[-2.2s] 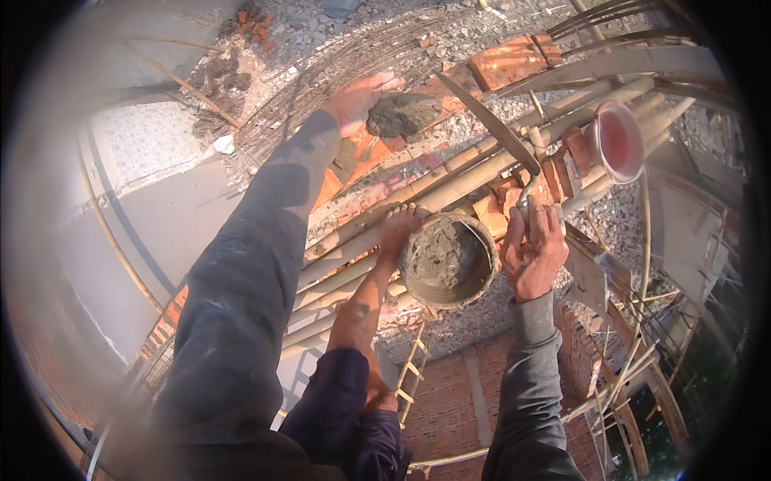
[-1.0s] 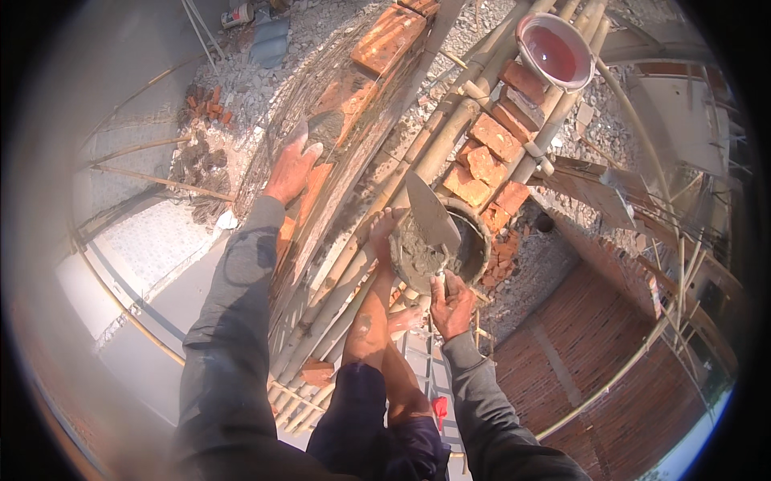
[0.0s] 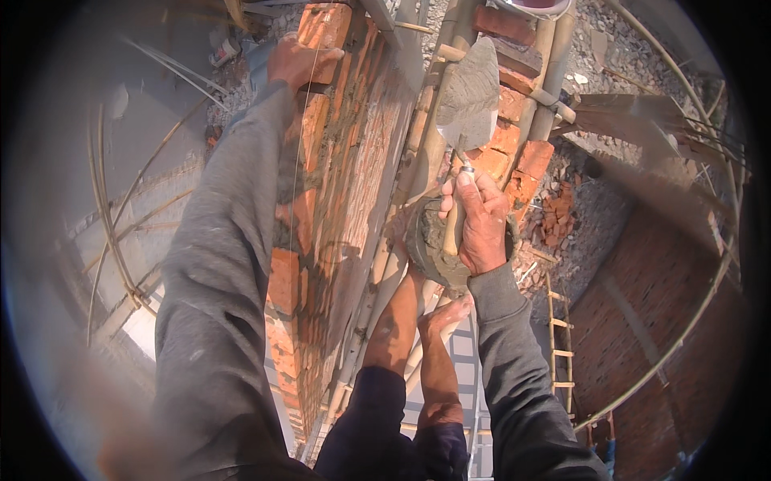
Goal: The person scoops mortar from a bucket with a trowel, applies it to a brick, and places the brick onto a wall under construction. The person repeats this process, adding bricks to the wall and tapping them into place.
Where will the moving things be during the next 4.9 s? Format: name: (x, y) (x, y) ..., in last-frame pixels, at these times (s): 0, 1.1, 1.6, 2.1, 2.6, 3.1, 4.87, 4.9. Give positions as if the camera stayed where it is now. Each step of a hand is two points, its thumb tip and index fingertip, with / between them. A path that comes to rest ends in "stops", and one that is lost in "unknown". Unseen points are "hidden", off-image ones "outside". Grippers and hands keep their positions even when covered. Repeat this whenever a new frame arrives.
steel trowel with wooden handle: (464, 120) (451, 44) (440, 38) (446, 50) (472, 53) (459, 50) (475, 253) (477, 253)
left hand: (335, 57)/(308, 49) (335, 59)/(305, 68) (339, 60)/(307, 65) (337, 61)/(306, 67) (329, 66)/(309, 66) (337, 66)/(302, 71) (454, 335)/(444, 318) (454, 334)/(444, 317)
right hand: (463, 179)/(452, 178) (404, 43)/(401, 45) (394, 46)/(388, 50) (391, 54)/(384, 57) (413, 54)/(410, 54) (399, 67)/(397, 67) (477, 281)/(490, 281) (479, 280)/(494, 280)

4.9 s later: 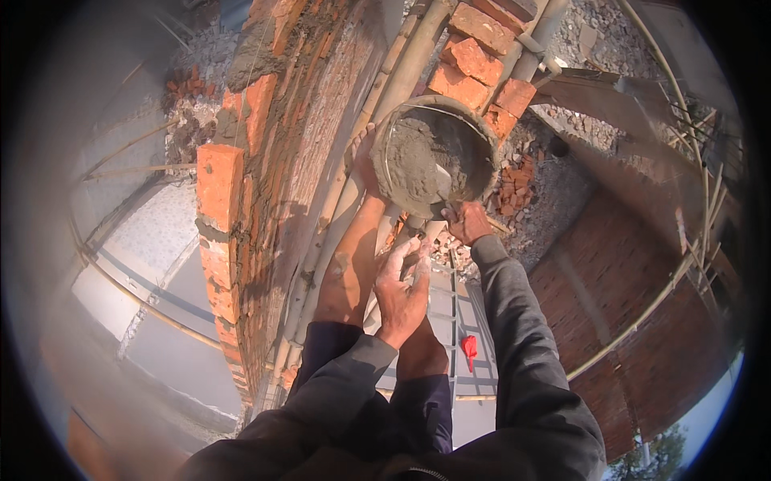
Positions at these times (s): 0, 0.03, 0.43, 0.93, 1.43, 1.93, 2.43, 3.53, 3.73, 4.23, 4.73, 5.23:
steel trowel with wooden handle: (442, 184) (444, 184) (471, 186) (283, 34) (230, 90) outside (283, 166) (429, 198) (433, 202) (453, 195) (369, 104) (250, 65)
left hand: (424, 259)/(411, 239) (424, 258)/(411, 238) (352, 226)/(341, 204) (202, 77)/(231, 71) (199, 98)/(228, 85) (216, 50)/(239, 45) (227, 36)/(249, 32) (390, 213)/(373, 199) (403, 212)/(386, 195) (298, 126)/(284, 107) (262, 274)/(255, 251) (268, 306)/(261, 289)
right hand: (442, 213)/(456, 216) (445, 213)/(460, 216) (490, 224)/(499, 217) (382, 14)/(364, 0) (300, 63)/(290, 58) outside (303, 196)/(308, 217) (443, 206)/(447, 202) (442, 223)/(447, 223) (468, 233)/(475, 227) (403, 157)/(418, 158) (254, 70)/(241, 89)

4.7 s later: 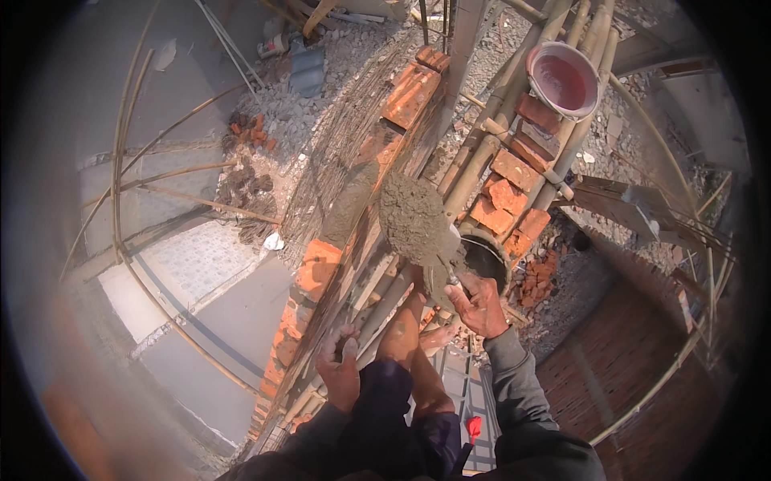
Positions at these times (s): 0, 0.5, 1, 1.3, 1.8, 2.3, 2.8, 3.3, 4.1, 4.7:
steel trowel with wooden handle: (434, 250) (362, 204) (400, 29) (460, 167) (463, 127) (462, 145) (321, 67) (340, 105) (467, 164) (469, 165)
left hand: (350, 340)/(345, 324) (339, 360)/(335, 348) (337, 303)/(334, 290) (378, 114)/(360, 101) (403, 102)/(387, 108) (414, 118)/(392, 105) (437, 81)/(422, 69) (443, 91)/(427, 72) (414, 106)/(403, 82) (389, 88)/(386, 89)
right hand: (449, 287)/(457, 286) (366, 209)/(354, 219) (442, 93)/(445, 96) (455, 204)/(448, 205) (473, 122)/(466, 120) (481, 216)/(476, 187) (341, 58)/(343, 53) (347, 100)/(351, 93) (471, 203)/(460, 206) (470, 219)/(477, 216)

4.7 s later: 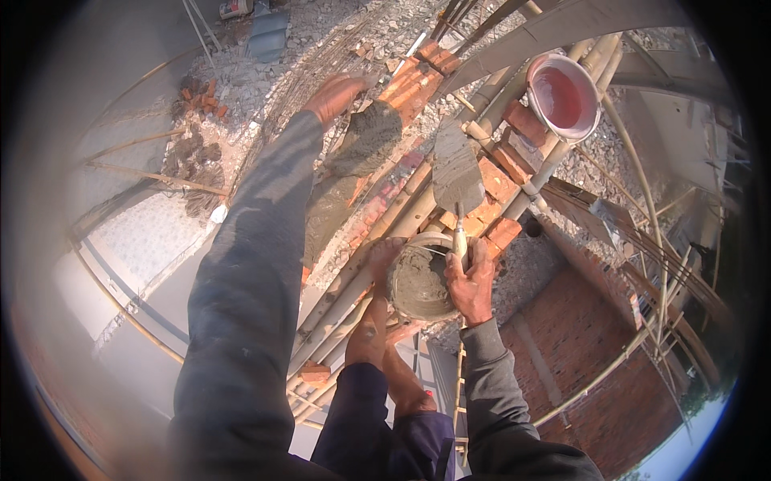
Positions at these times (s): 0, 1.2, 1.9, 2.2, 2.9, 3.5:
steel trowel with wooden handle: (458, 186) (365, 139) (451, 176) (446, 192) (406, 263) (368, 243)
left hand: (375, 81)/(368, 78) (352, 226)/(339, 200) (416, 331)/(411, 317) (415, 325)/(410, 312) (418, 335)/(412, 328) (423, 329)/(416, 322)
right hand: (452, 246)/(459, 242) (433, 177)/(431, 176) (452, 233)/(443, 246) (458, 225)/(443, 233) (421, 311)/(425, 307) (414, 290)/(409, 266)

